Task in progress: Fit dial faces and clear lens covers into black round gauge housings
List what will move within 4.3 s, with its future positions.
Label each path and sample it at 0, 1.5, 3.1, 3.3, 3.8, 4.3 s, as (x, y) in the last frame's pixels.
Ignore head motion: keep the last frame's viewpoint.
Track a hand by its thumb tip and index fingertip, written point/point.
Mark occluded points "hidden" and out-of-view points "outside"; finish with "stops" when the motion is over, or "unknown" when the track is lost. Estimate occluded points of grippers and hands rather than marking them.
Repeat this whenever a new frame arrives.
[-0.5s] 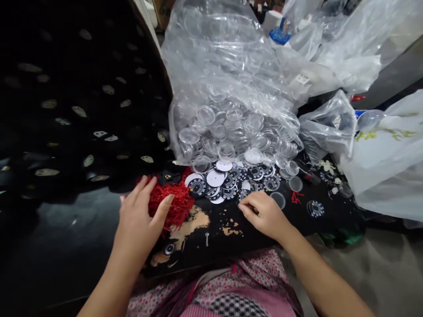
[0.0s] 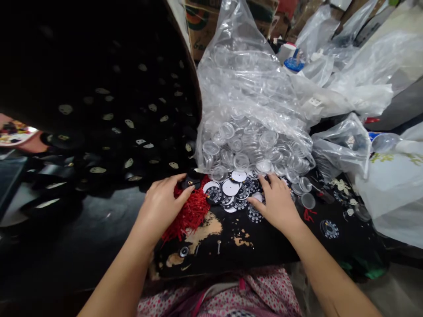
black round gauge housing: (190, 183) (104, 194) (118, 239) (201, 238) (196, 241) (205, 224)
left hand: (192, 185)/(186, 175) (110, 192)/(94, 181) (130, 231)/(122, 217) (202, 236)/(202, 228) (194, 235)/(198, 226) (204, 217)/(207, 208)
right hand: (249, 196)/(258, 176) (146, 101)/(169, 89) (279, 198)/(280, 184) (263, 194)/(263, 182) (237, 235)/(226, 220) (241, 214)/(234, 197)

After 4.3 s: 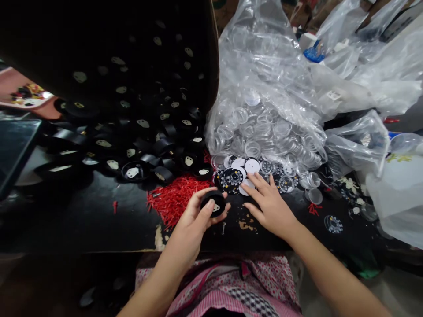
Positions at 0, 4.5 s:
black round gauge housing: (213, 203) (201, 213)
left hand: (214, 196)/(216, 190) (187, 210)/(201, 203)
right hand: (247, 200)/(241, 184) (231, 196)/(227, 187)

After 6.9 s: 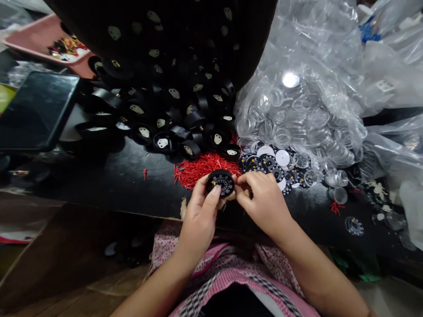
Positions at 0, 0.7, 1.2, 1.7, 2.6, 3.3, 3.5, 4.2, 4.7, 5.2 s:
black round gauge housing: (220, 185) (212, 188) (233, 188) (232, 194) (241, 192) (242, 194) (246, 200) hidden hidden hidden
black round gauge housing: hidden hidden hidden hidden hidden hidden hidden hidden (181, 164) (232, 205)
black printed dial face: (221, 185) (213, 188) (235, 191) (238, 192) (242, 193) (243, 196) hidden hidden hidden hidden
clear round lens cover: hidden hidden hidden hidden (293, 140) (242, 193) (247, 204) hidden hidden hidden
small red gauge needle: (236, 180) (236, 192) (237, 194) (239, 193) (242, 192) hidden hidden hidden hidden hidden
left hand: (219, 186)/(217, 176) (213, 188)/(214, 173) (237, 195)/(235, 182) (235, 200)/(234, 190) (233, 191)/(234, 180) (245, 193)/(244, 178) (253, 203)/(252, 183) (183, 168)/(170, 148) (194, 169)/(182, 150) (225, 204)/(228, 198)
right hand: (236, 184)/(237, 188) (241, 196)/(241, 201) (242, 196)/(244, 204) (241, 201)/(249, 215) (284, 147)/(284, 137) (250, 183)/(240, 176) (252, 175)/(251, 194) (211, 204)/(220, 211) (216, 195)/(216, 182) (256, 190)/(254, 183)

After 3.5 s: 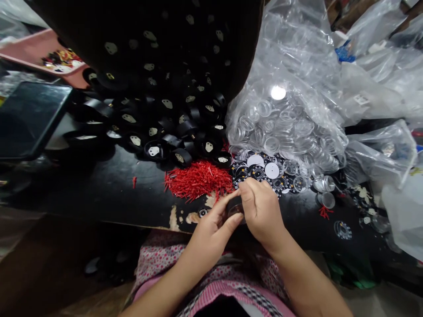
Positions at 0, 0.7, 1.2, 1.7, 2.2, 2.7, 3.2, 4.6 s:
black round gauge housing: hidden hidden (171, 172) (222, 212) (218, 206) (216, 192) (229, 197) (204, 199)
black printed dial face: hidden hidden hidden hidden (274, 167) (235, 197) (231, 199) (205, 199)
left hand: (242, 209)/(242, 190) (173, 175)/(161, 156) (185, 176)/(172, 158) (215, 211)/(219, 206) (209, 195)/(220, 195) (203, 183)/(219, 177) (226, 198)/(229, 185) (205, 201)/(209, 192)
right hand: (241, 182)/(241, 201) (200, 211)/(209, 219) (205, 202)/(206, 189) (245, 197)/(243, 189) (281, 166)/(276, 166) (237, 196)/(231, 185) (233, 191)/(235, 190) (228, 190)/(231, 192)

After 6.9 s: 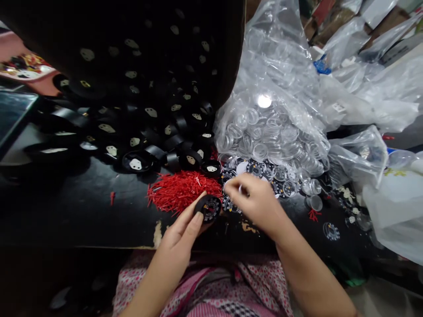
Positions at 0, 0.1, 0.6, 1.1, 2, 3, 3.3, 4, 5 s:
black round gauge housing: (208, 209) (213, 210) (218, 207) (215, 205) (219, 225) hidden hidden hidden hidden
black round gauge housing: (137, 163) (137, 163) (137, 163) (137, 163) (137, 163) (132, 164) (136, 192) (210, 212) (173, 230)
black printed dial face: (210, 210) (214, 210) (219, 207) (216, 206) hidden hidden hidden hidden hidden
black printed dial face: hidden hidden hidden hidden hidden hidden (258, 189) (212, 213) (174, 230)
clear round lens cover: hidden hidden (248, 157) (217, 204) (220, 230) hidden hidden hidden hidden
small red gauge needle: (210, 209) (215, 210) (219, 207) hidden hidden hidden hidden hidden hidden
left hand: (204, 213)/(205, 195) (204, 213)/(207, 197) (208, 202)/(218, 201) (214, 201)/(221, 193) (226, 231)/(227, 203) (135, 163)/(127, 156) (137, 184)/(178, 187) (207, 213)/(212, 198) (173, 230)/(178, 220)
right hand: (228, 184)/(224, 186) (244, 161)/(242, 152) (244, 160)/(245, 151) (223, 210)/(216, 203) (224, 194)/(227, 218) (243, 203)/(240, 202) (254, 187)/(255, 181) (218, 205)/(216, 204) (206, 211)/(209, 213)

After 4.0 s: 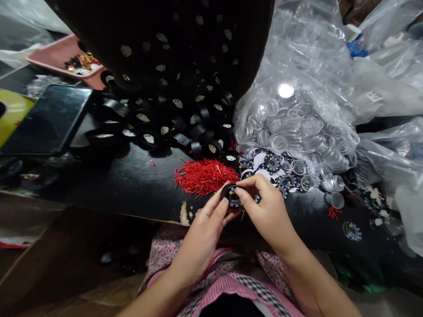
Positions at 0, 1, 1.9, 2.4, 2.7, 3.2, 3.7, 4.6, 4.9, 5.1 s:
black round gauge housing: (232, 196) (199, 209) (218, 199) (218, 201) (217, 204) (223, 199) (223, 195) (227, 198) (232, 208) (215, 221)
black printed dial face: (234, 197) (200, 209) (219, 199) (219, 205) (220, 202) (223, 199) (225, 195) (229, 198) hidden hidden
clear round lens cover: hidden hidden hidden hidden hidden hidden hidden (227, 196) (233, 212) (217, 225)
small red gauge needle: hidden (224, 192) (221, 204) hidden hidden hidden (225, 195) hidden hidden hidden
left hand: (229, 197)/(233, 184) (200, 208)/(203, 201) unknown
right hand: (240, 190)/(238, 190) (226, 196)/(228, 198) (225, 204)/(225, 211) (227, 207)/(230, 217) (225, 210)/(229, 222) (229, 202)/(227, 204) (238, 174)/(238, 172) (234, 191)/(230, 191) (235, 181)/(238, 202) (222, 195)/(225, 209)

